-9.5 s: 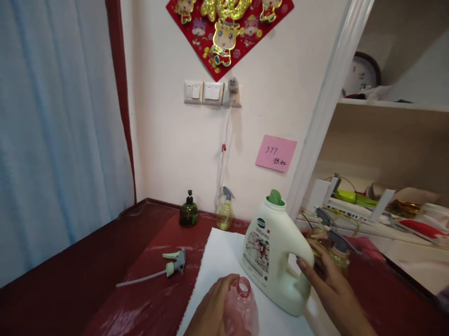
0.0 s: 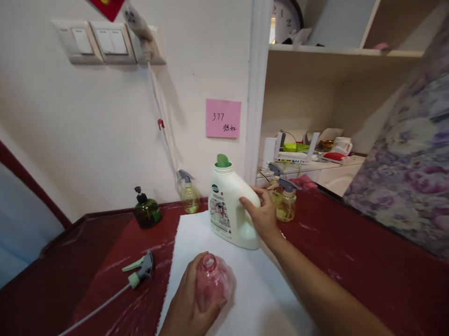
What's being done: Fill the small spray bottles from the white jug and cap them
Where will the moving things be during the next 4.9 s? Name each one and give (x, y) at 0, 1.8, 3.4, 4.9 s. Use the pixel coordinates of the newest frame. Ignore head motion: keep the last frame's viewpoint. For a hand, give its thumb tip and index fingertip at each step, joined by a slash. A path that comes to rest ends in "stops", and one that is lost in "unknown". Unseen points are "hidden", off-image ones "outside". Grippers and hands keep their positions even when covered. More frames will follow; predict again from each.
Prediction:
grey and green spray head with tube: (142, 268) (133, 197) (206, 245) (211, 250)
left hand: (218, 293)/(204, 255) (137, 221)/(140, 206) (211, 260)/(202, 247) (208, 260)/(206, 250)
right hand: (241, 196)/(250, 188) (204, 314)/(208, 251) (207, 305)/(216, 253) (220, 292)/(218, 256)

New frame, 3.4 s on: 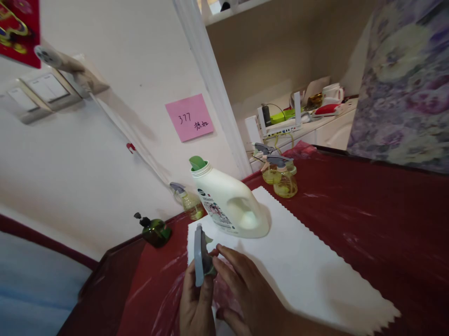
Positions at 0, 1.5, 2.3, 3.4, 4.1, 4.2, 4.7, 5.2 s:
pink spray bottle: (222, 297) (224, 295) (229, 292) (224, 300) (222, 299) (223, 301) (214, 304) (224, 295)
grey and green spray head with tube: (202, 256) (210, 258) (211, 263) (200, 255) (202, 254) (201, 254) (213, 261) (232, 260)
left hand: (211, 268)/(206, 255) (210, 268)/(211, 257) (210, 270)/(211, 254) (211, 269)/(206, 255) (208, 270)/(209, 252) (210, 271)/(208, 252) (206, 269)/(217, 249) (195, 265)/(209, 259)
right hand: (226, 310)/(213, 261) (231, 296)/(214, 263) (216, 307)/(217, 255) (211, 276)/(196, 274) (216, 275)/(197, 272) (218, 275)/(198, 271) (226, 275)/(202, 258) (231, 311)/(217, 258)

